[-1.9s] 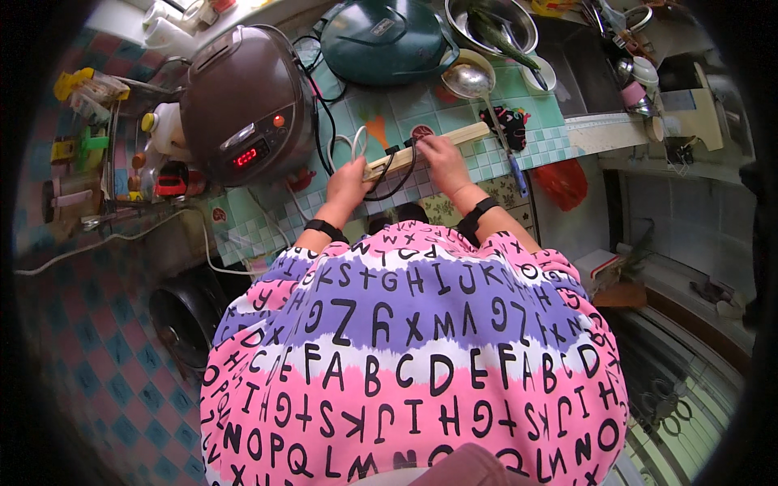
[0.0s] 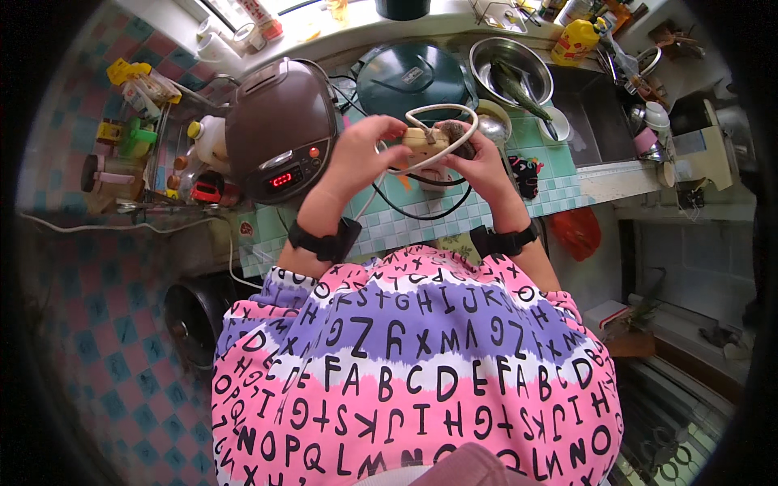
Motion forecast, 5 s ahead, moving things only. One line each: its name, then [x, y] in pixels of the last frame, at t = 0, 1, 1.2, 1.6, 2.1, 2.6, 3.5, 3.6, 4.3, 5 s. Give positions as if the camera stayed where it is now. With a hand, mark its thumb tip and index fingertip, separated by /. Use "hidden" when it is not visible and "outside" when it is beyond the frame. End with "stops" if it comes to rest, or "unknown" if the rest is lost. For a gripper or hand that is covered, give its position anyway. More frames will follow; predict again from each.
cream power strip with cords: [424, 143] [454, 144] [455, 146] [451, 143] [447, 142] [454, 146] [451, 147] stops
gray scouring cloth: [457, 136] [533, 194] [529, 158] [479, 149] [474, 149] [477, 141] [478, 156] [477, 156] [475, 160] [491, 166]
left hand: [405, 157]/[403, 121] [466, 167]/[445, 122] [465, 166]/[443, 122] [467, 164]/[441, 126] [466, 164]/[438, 125] [468, 167]/[444, 128] [466, 162]/[444, 128] [466, 165]/[446, 129] [465, 169]/[442, 131] [462, 173]/[437, 130]
right hand: [439, 160]/[440, 125] [540, 181]/[532, 172] [529, 162]/[524, 145] [468, 147]/[466, 138] [465, 149]/[469, 141] [472, 131]/[472, 123] [472, 148]/[472, 142] [473, 145]/[471, 141] [470, 141]/[474, 138] [503, 143]/[501, 137]

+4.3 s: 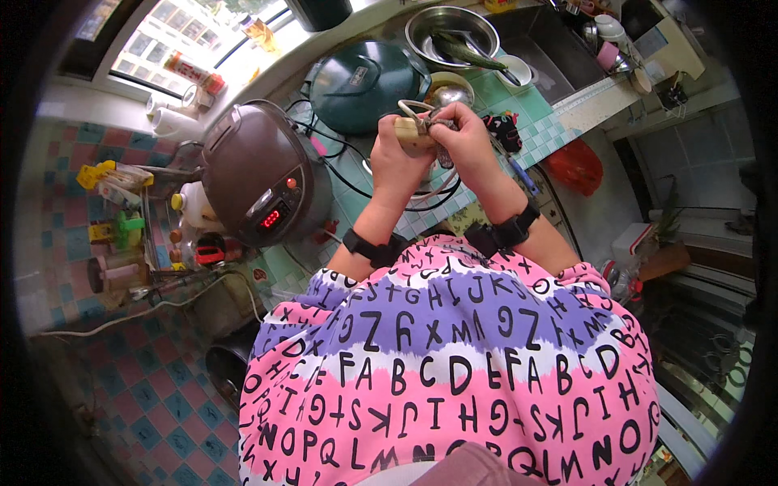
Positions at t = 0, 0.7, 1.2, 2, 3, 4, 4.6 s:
cream power strip with cords: [413, 132] [410, 133] [410, 129] [374, 140] [402, 121] [397, 120] [405, 115]
gray scouring cloth: [440, 136] [461, 135] [444, 140] [414, 149] [434, 129] [416, 131] [432, 139]
left hand: [436, 148]/[399, 120] [435, 153]/[394, 121] [432, 148]/[395, 117] [399, 152]/[364, 127] [409, 139]/[391, 108] [410, 131]/[391, 110] [414, 132]/[388, 109]
right hand: [428, 120]/[431, 116] [464, 109]/[460, 104] [437, 119]/[435, 114] [403, 144]/[400, 137] [426, 120]/[429, 111] [403, 134]/[410, 128] [424, 125]/[432, 124]

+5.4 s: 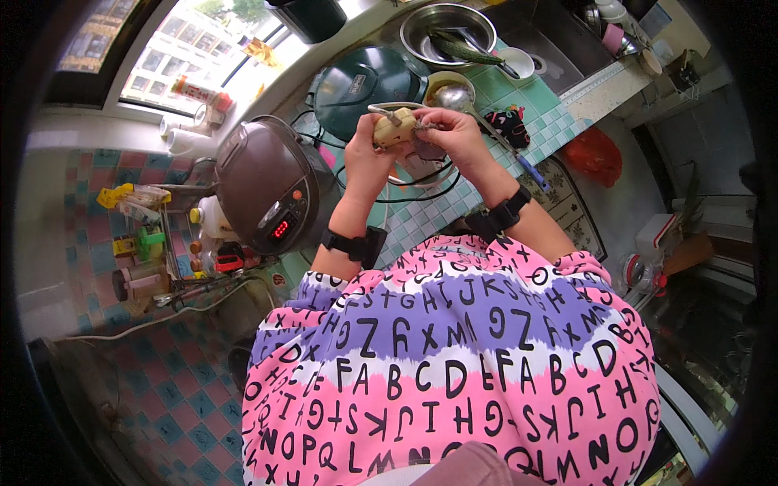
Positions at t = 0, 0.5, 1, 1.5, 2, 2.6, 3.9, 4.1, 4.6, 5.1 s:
cream power strip with cords: [395, 129] [399, 134] [399, 144] [399, 144] [398, 141] [404, 141] [407, 136] [407, 136] [405, 136] [421, 138]
gray scouring cloth: [428, 143] [425, 148] [423, 151] [422, 154] [420, 154] [430, 161] [430, 153] [429, 151] [427, 150] [453, 158]
left hand: [404, 146]/[382, 123] [415, 161]/[383, 121] [431, 157]/[394, 118] [428, 159]/[394, 120] [427, 159]/[389, 122] [422, 153]/[391, 120] [420, 149]/[389, 119] [425, 153]/[392, 122] [427, 154]/[390, 121] [440, 160]/[399, 113]
right hand: [418, 129]/[418, 127] [414, 126]/[415, 119] [399, 119]/[417, 116] [394, 129]/[415, 127] [396, 133]/[413, 129] [416, 138]/[416, 124] [419, 138]/[422, 129] [415, 129]/[421, 123] [414, 132]/[419, 124] [448, 142]/[452, 137]

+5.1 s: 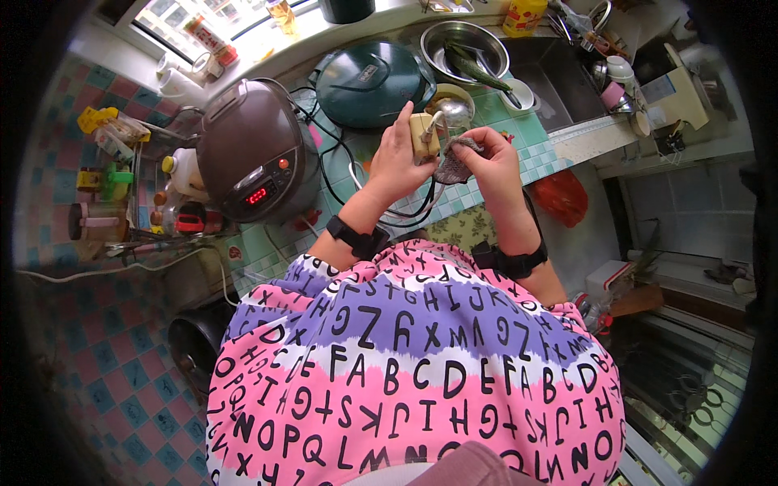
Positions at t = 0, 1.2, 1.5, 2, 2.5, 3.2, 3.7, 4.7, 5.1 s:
cream power strip with cords: [424, 137] [413, 145] [409, 144] [409, 141] [409, 139] [395, 137] [377, 133] [370, 140] [388, 155]
gray scouring cloth: [455, 162] [445, 125] [422, 123] [410, 132] [428, 115] [440, 153] [434, 171] [446, 178] [449, 181]
left hand: [436, 163]/[411, 109] [424, 164]/[409, 114] [424, 158]/[406, 115] [424, 158]/[403, 114] [423, 158]/[403, 113] [410, 153]/[390, 109] [391, 140]/[362, 102] [373, 128]/[336, 103] [371, 156]/[344, 136]
right hand: [455, 146]/[458, 143] [443, 118]/[449, 109] [404, 121]/[405, 117] [400, 127]/[402, 121] [415, 110]/[414, 107] [429, 140]/[427, 135] [426, 156]/[418, 153] [451, 147]/[434, 157] [454, 153]/[442, 157]

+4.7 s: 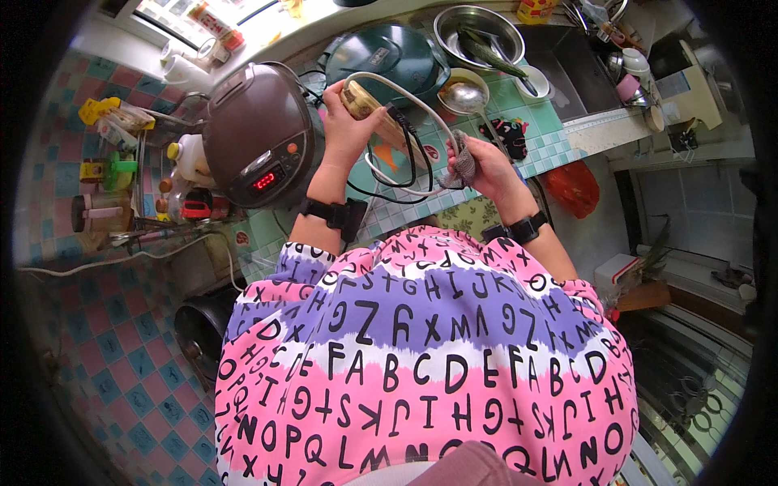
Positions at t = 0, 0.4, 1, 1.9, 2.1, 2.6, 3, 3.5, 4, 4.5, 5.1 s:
cream power strip with cords: [382, 124] [400, 140] [399, 131] [402, 160] [405, 159] [407, 159] [415, 163] [423, 163] [427, 166] stops
gray scouring cloth: [459, 164] [463, 167] [452, 127] [412, 136] [437, 150] [440, 155] [429, 159] [465, 148] [465, 152] [460, 158] [474, 152]
left hand: [385, 112]/[347, 86] [383, 140]/[354, 119] [401, 151]/[379, 100] [406, 184]/[397, 132] [401, 189]/[397, 137] [387, 194]/[387, 146] [396, 200]/[390, 157] [392, 195]/[391, 158] [396, 195]/[393, 153] stops
right hand: [465, 133]/[448, 143] [468, 139]/[455, 143] [451, 110]/[444, 105] [407, 138]/[407, 134] [420, 141]/[421, 139] [436, 152]/[431, 146] [435, 160]/[420, 151] [465, 158]/[452, 145] [466, 164]/[453, 150] [468, 169]/[462, 153] [473, 159]/[471, 150]

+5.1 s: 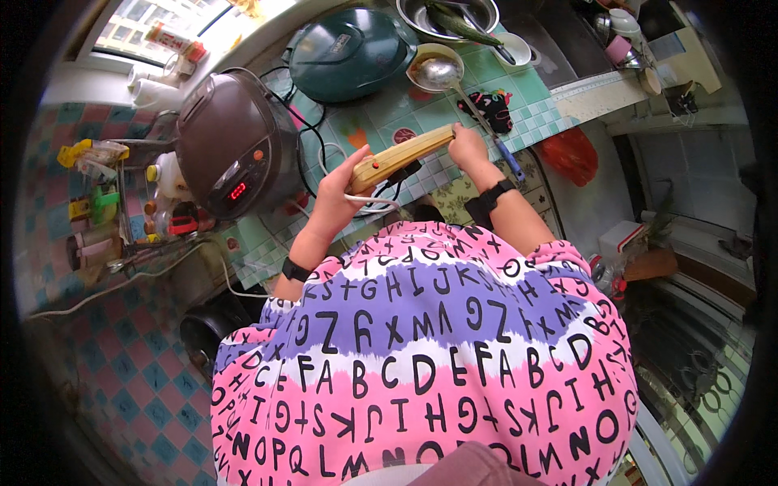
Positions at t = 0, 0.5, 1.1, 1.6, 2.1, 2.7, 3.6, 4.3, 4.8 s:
cream power strip with cords: [405, 154] [401, 148] [405, 148] [400, 152] [403, 152] [401, 150] [396, 152] [393, 162] [388, 170]
gray scouring cloth: [455, 130] [424, 138] [391, 162] [406, 148] [409, 158] [404, 157] [413, 137] [386, 142] [387, 150]
left hand: [373, 189]/[366, 148] [369, 185]/[361, 142] [372, 187]/[363, 140] [377, 184]/[364, 141] [383, 182]/[370, 138] [382, 180]/[367, 132] [384, 179]/[366, 129] [382, 185]/[376, 153] [384, 187]/[377, 161]
right hand: [454, 137]/[452, 128] [429, 150]/[419, 131] [411, 165]/[385, 149] [414, 163]/[392, 149] [419, 159]/[402, 150] [414, 158]/[399, 152] [409, 141]/[407, 137] [381, 156]/[376, 148] [380, 163]/[376, 154]

